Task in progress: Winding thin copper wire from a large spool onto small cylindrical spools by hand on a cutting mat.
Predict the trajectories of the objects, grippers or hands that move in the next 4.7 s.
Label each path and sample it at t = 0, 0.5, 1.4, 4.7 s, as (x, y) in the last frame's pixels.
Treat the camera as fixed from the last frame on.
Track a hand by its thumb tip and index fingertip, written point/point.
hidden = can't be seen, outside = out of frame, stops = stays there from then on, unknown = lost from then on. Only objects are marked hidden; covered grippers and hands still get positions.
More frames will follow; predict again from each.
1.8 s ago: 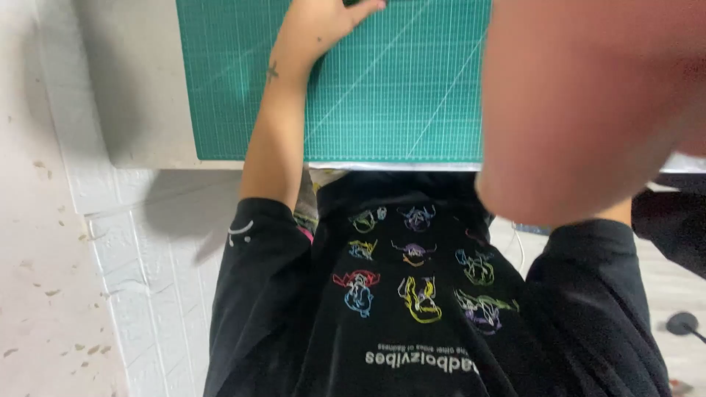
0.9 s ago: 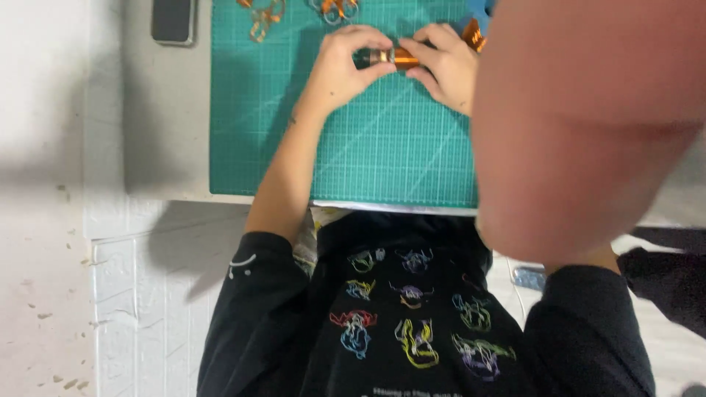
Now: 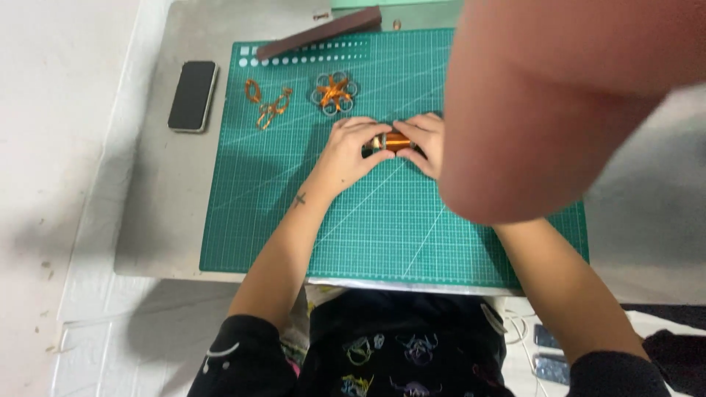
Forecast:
small copper-wound cylindrical spool: (397, 141) (396, 135) (378, 124) hidden
left hand: (392, 154)/(391, 130) (390, 148)/(393, 124) (373, 123)/(386, 118) unknown
right hand: (396, 150)/(393, 124) (396, 149)/(394, 122) (402, 122)/(397, 124) unknown

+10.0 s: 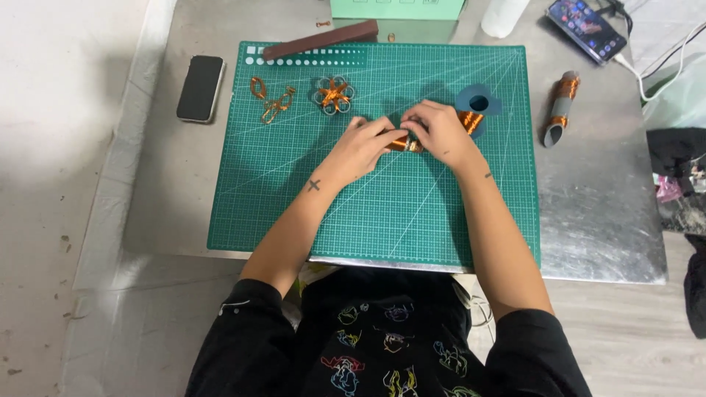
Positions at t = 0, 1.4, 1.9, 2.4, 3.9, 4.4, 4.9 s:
small copper-wound cylindrical spool: (397, 143) (386, 113) (388, 113) (387, 113) (239, 37) (382, 100) (381, 113)
large blue spool of copper wire: (474, 112) (474, 112) (474, 112) (474, 112) (494, 116) (480, 128) (480, 128)
left hand: (389, 147)/(402, 134) (391, 124)/(391, 101) (390, 124)/(392, 103) (390, 124)/(392, 103) (251, 35)/(258, 25) (382, 110)/(389, 86) (378, 128)/(377, 109)

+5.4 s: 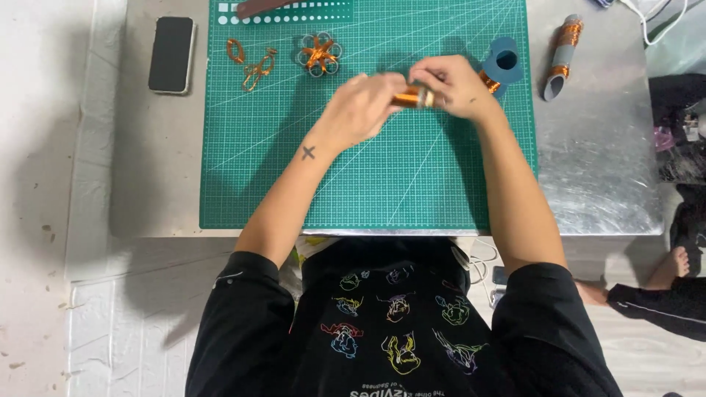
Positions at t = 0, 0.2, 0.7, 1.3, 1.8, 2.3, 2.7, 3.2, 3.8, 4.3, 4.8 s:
small copper-wound cylindrical spool: (406, 98) (376, 63) (403, 109) (382, 95) (385, 86) (377, 62) (327, 29) (341, 36) (360, 46) (368, 74) (399, 117)
large blue spool of copper wire: (498, 69) (498, 69) (498, 69) (498, 69) (498, 69) (498, 69) (472, 100) (494, 70) (489, 76) stops
left hand: (403, 98)/(401, 93) (373, 74)/(366, 59) (390, 111)/(393, 103) (366, 92)/(373, 91) (389, 100)/(393, 71) (388, 75)/(381, 46) (339, 40)/(331, 14) (262, 7)/(250, 4) (367, 62)/(369, 36) (371, 86)/(370, 66) (393, 129)/(392, 107)
right hand: (415, 83)/(410, 90) (386, 101)/(384, 110) (412, 71)/(406, 82) (398, 85)/(397, 87) (415, 85)/(421, 89) (487, 50)/(480, 77) (455, 82)/(492, 100) (491, 59)/(517, 73) (393, 54)/(384, 40) (387, 99)/(389, 104) (415, 72)/(412, 86)

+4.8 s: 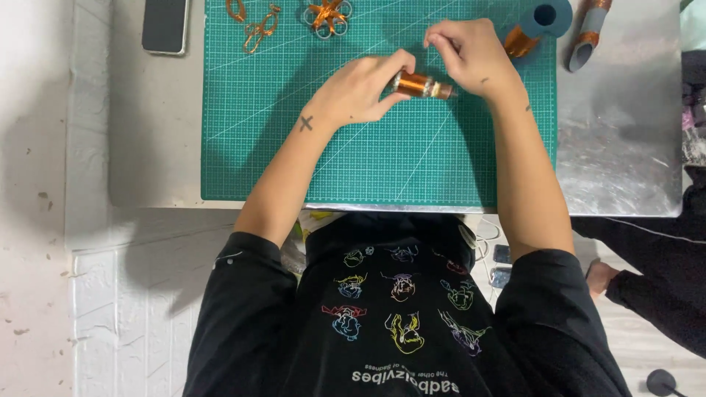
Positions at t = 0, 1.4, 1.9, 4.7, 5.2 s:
small copper-wound cylindrical spool: (413, 84) (404, 76) (384, 41) (385, 40) (338, 6)
large blue spool of copper wire: (532, 31) (532, 31) (532, 31) (532, 31) (486, 61)
left hand: (405, 98)/(406, 73) (396, 86)/(402, 69) (376, 57)/(379, 35) (391, 56)/(388, 33) (350, 18)/outside
right hand: (432, 33)/(427, 49) (423, 46)/(421, 58) (398, 67)/(397, 70) (585, 18)/(536, 7) (480, 45)/(507, 66)

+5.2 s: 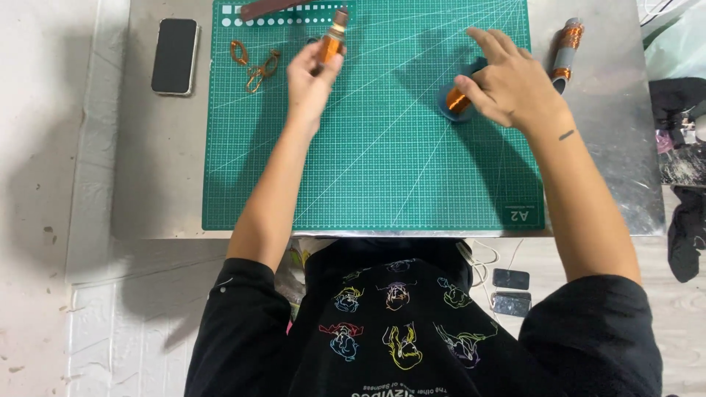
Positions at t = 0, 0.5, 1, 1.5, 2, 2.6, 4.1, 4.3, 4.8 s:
small copper-wound cylindrical spool: (330, 49) (225, 18) (152, 17) (273, 27) (379, 68) (402, 113) (388, 102) (402, 115) (379, 84)
large blue spool of copper wire: (463, 95) (473, 102) (469, 101) (486, 53) (487, 62) stops
left hand: (341, 59)/(335, 44) (240, 20)/(234, 9) (171, 12)/(150, 38) (289, 41)/(281, 13) (384, 84)/(383, 60) (392, 118)/(395, 105) (377, 101)/(383, 94) (385, 117)/(393, 106) (362, 93)/(371, 79)
right hand: (458, 81)/(485, 99) (468, 111)/(498, 103) (467, 120)/(498, 106) (471, 53)/(495, 34) (392, 92)/(394, 106) (419, 79)/(413, 86) (404, 94)/(402, 101) (418, 80)/(415, 88) (388, 102)/(396, 106)

